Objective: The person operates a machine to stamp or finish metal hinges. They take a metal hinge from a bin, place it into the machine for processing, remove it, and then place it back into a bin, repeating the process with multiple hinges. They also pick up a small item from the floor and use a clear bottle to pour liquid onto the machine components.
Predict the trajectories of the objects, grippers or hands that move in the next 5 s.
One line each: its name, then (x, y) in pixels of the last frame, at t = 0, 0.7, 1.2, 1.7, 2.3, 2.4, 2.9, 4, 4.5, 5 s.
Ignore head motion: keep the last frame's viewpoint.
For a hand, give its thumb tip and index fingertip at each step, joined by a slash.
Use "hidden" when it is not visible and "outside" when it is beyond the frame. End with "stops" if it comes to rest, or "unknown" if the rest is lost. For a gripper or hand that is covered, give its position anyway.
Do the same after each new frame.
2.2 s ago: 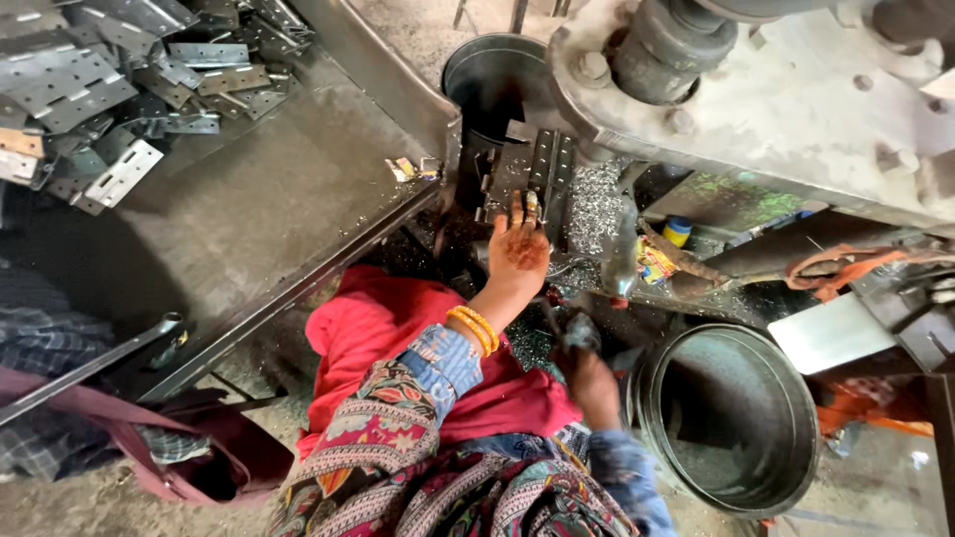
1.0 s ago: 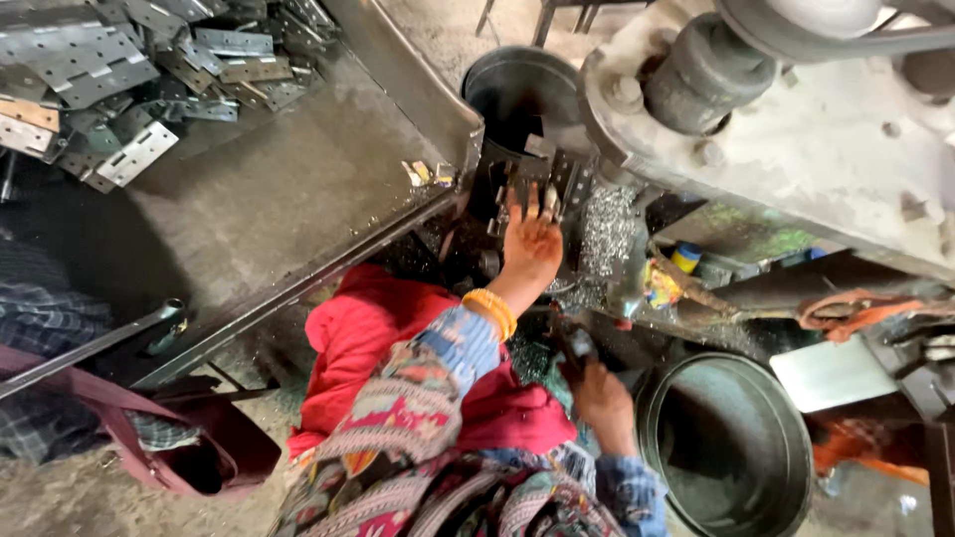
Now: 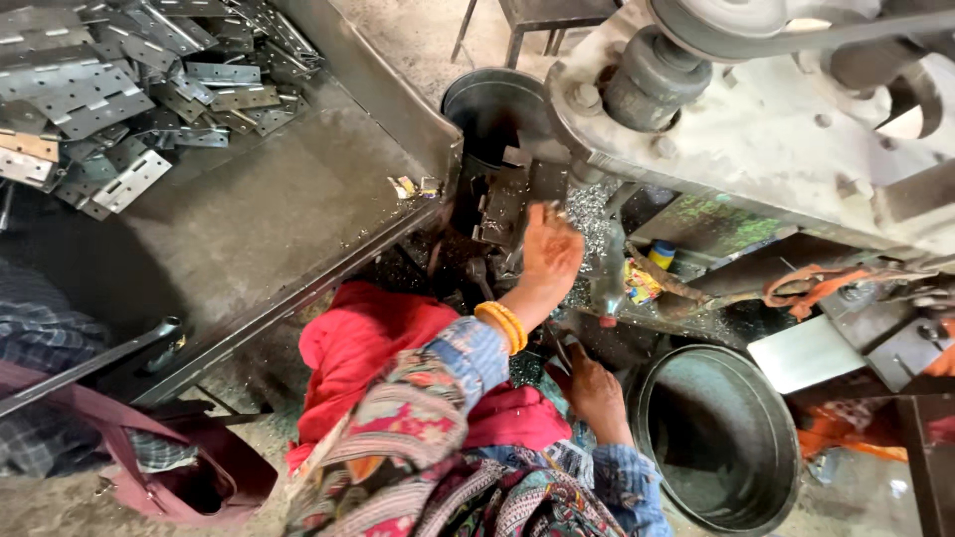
metal machine lever: (563, 352) (549, 353) (538, 339) (548, 353) (542, 345) (540, 358) (547, 356) hidden hidden hidden
steel hinge: (546, 201) (542, 199) (534, 184) (540, 199) (535, 195) (533, 193) (546, 193) hidden hidden hidden
heap of steel hinges: (131, 92) (131, 92) (131, 92) (131, 92) (131, 92) (131, 92) (131, 92) (35, 75) (59, 87) (101, 104)
left hand: (564, 239)/(568, 221) (501, 225)/(505, 202) (524, 257)/(515, 225) (501, 232)/(507, 209) (491, 220)/(493, 195) (494, 219)/(499, 197) (517, 224)/(514, 201) (122, 132)/(80, 73) (210, 172)/(179, 151) (108, 148)/(4, 74)
right hand: (550, 366)/(570, 352) (545, 364)/(556, 362) (533, 362)/(548, 363) (545, 367)/(559, 366) (544, 366)/(557, 360) (538, 371)/(553, 361) (540, 373)/(554, 378) unknown

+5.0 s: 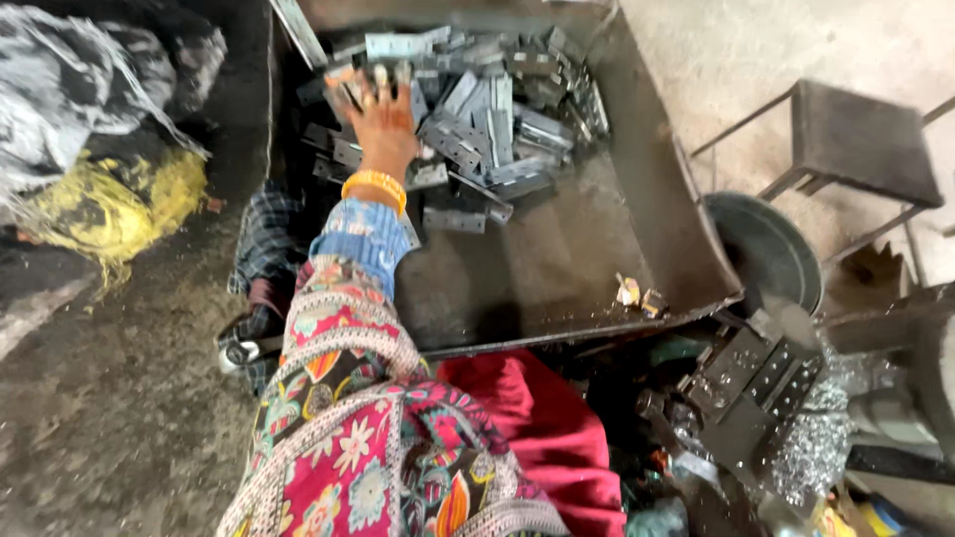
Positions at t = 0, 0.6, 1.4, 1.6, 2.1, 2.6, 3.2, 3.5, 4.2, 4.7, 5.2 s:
metal machine lever: hidden (737, 490) (723, 506) (713, 515) outside outside (665, 528) (654, 532) (648, 524) (646, 522) (651, 529)
steel hinge: hidden hidden (481, 260) (473, 260) (512, 287) (754, 388) (758, 364) (761, 373) (758, 362) (757, 368) (775, 373)
heap of steel hinges: (448, 119) (443, 141) stops
left hand: (422, 144)/(400, 71) (496, 257)/(469, 212) (494, 283)/(465, 273) (469, 284)/(456, 263) (490, 312)/(498, 280) (732, 416)/(734, 408) (714, 418)/(707, 402) (713, 432)/(726, 401) (711, 408)/(704, 395) (694, 358)/(714, 341) (749, 386)/(758, 372)

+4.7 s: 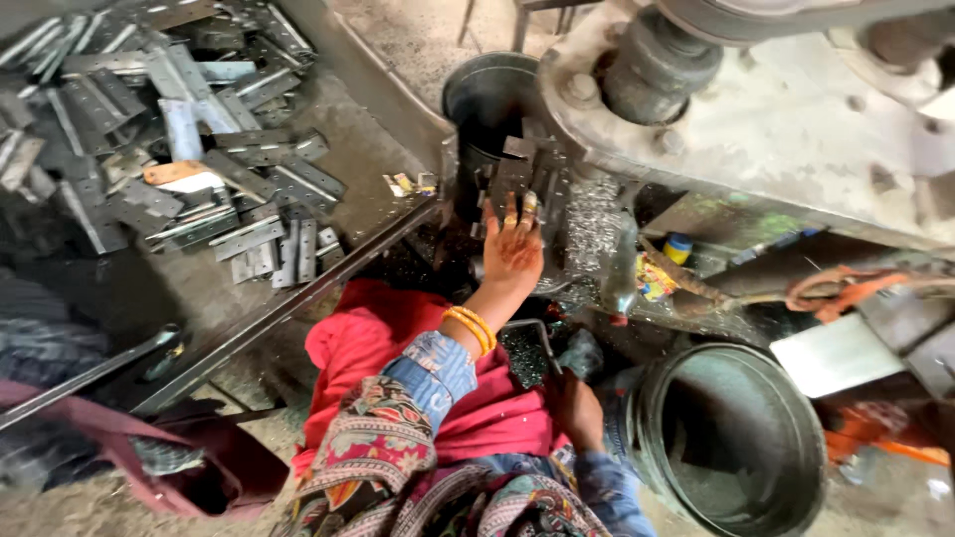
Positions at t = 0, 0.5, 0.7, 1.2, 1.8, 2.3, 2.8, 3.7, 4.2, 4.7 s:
metal machine lever: (552, 358) (554, 360) (576, 346) (573, 355) (562, 359) (555, 356) (559, 348) (564, 343) (562, 349) (570, 324)
left hand: (501, 210)/(503, 186) (544, 206)/(550, 190) (540, 268)/(542, 237) (565, 244)/(569, 225) (537, 244)/(535, 223) (521, 237)/(514, 215) (511, 214)/(496, 189) (509, 198)/(504, 181) (518, 200)/(522, 183) (293, 236)/(252, 205)
right hand: (551, 378)/(562, 378) (546, 376)/(561, 373) (579, 359)/(600, 355) (581, 363)/(596, 349) (561, 366)/(578, 368) (555, 372)/(568, 375) (555, 370)/(567, 370) (562, 369)/(572, 368) (557, 381)/(564, 370) (582, 343)/(611, 325)

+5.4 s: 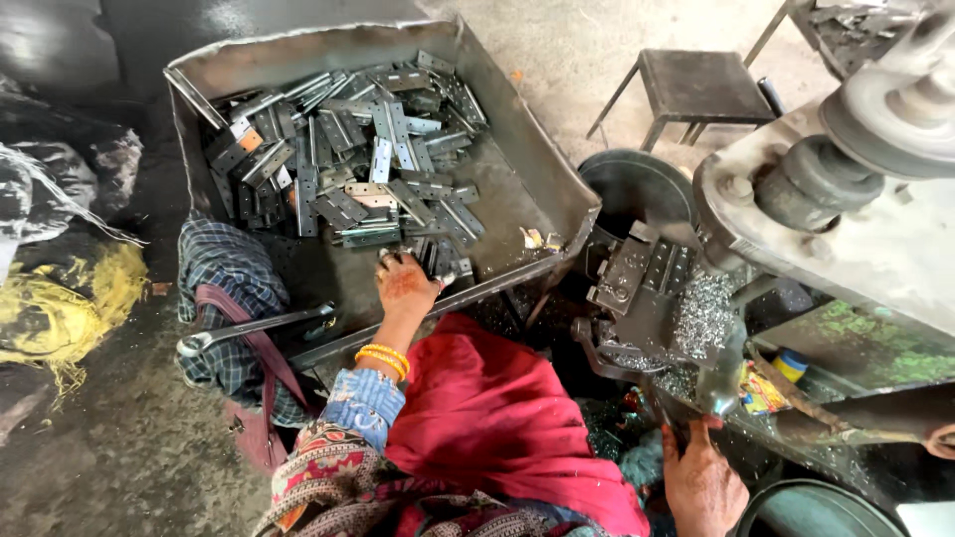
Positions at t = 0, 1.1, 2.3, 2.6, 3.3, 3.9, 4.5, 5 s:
clear plastic bottle: (721, 380) (721, 380) (862, 507) (648, 486) (615, 452) (600, 452) (599, 450) (581, 435)
red bottle cap: (713, 422) (713, 422) (923, 508) (664, 474) (638, 419) hidden hidden hidden
metal machine lever: (660, 415) (664, 411) (731, 448) stops
left hand: (444, 280)/(407, 248) (418, 277)/(406, 262) (458, 300)/(448, 267) (617, 417)/(639, 361) (642, 413)/(652, 363) (638, 400)/(638, 352) (640, 412)/(643, 373) (612, 387)/(609, 363)
right hand: (665, 431)/(695, 417) (661, 428)/(685, 422) (866, 490)/(912, 483) (645, 486)/(663, 452) (585, 450)/(635, 417) (573, 442)/(631, 393) (576, 446)/(627, 394) (556, 453)/(596, 392)

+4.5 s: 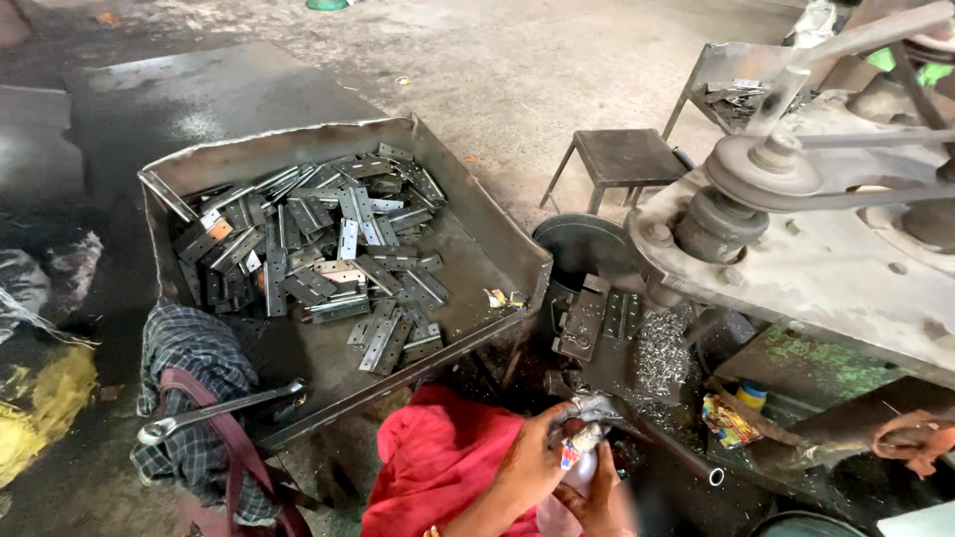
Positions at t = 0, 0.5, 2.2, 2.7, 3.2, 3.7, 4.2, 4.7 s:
clear plastic bottle: (567, 489) (550, 477) (676, 394) (678, 476) (700, 431) (806, 346) (762, 370) (562, 457)
left hand: (591, 440)/(590, 405) (566, 421)/(561, 400) unknown
right hand: (548, 491)/(589, 433) (529, 500)/(560, 434) (769, 488)/(719, 393) outside/(701, 434) (663, 488)/(736, 418) (881, 496)/(881, 413) (819, 497)/(832, 394) (535, 477)/(578, 397)

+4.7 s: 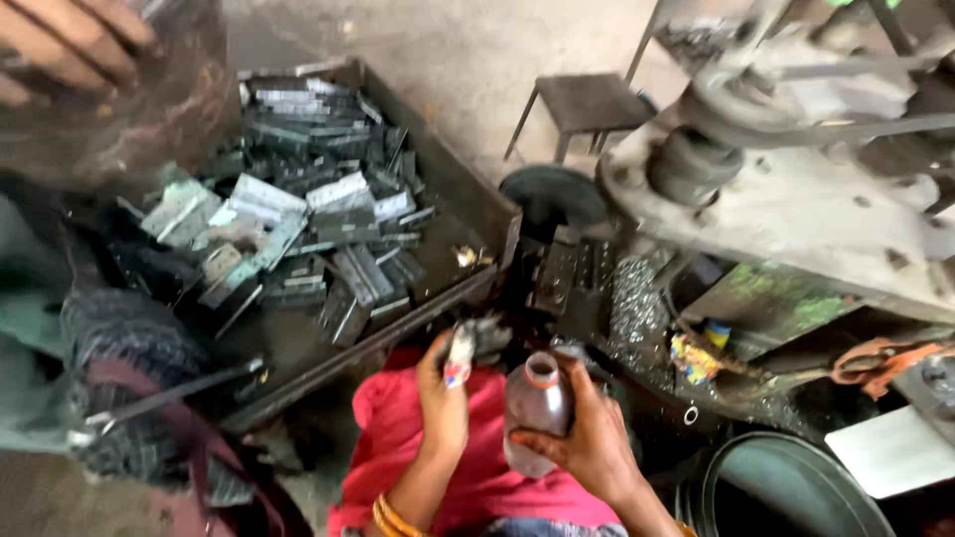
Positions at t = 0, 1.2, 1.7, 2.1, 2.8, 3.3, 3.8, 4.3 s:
clear plastic bottle: (536, 418) (523, 446) (524, 444) (524, 447) (530, 455) (656, 427) (658, 356) (639, 345)
red bottle cap: hidden (536, 383) (543, 385) (536, 394) (541, 405) (713, 407) (671, 394) (628, 381)
left hand: (468, 352)/(468, 333) (539, 403)/(549, 355) (542, 399)/(537, 340) (531, 419)/(535, 349) (527, 412)/(544, 350) (425, 414)/(425, 396) (438, 402)/(443, 375) (371, 277)/(350, 256)
right hand: (510, 439)/(550, 355) (515, 447)/(535, 399) (512, 449)/(550, 390) (509, 454)/(543, 390) (517, 456)/(547, 395) (664, 420)/(700, 403) (698, 355)/(682, 345) (698, 363)/(695, 351)

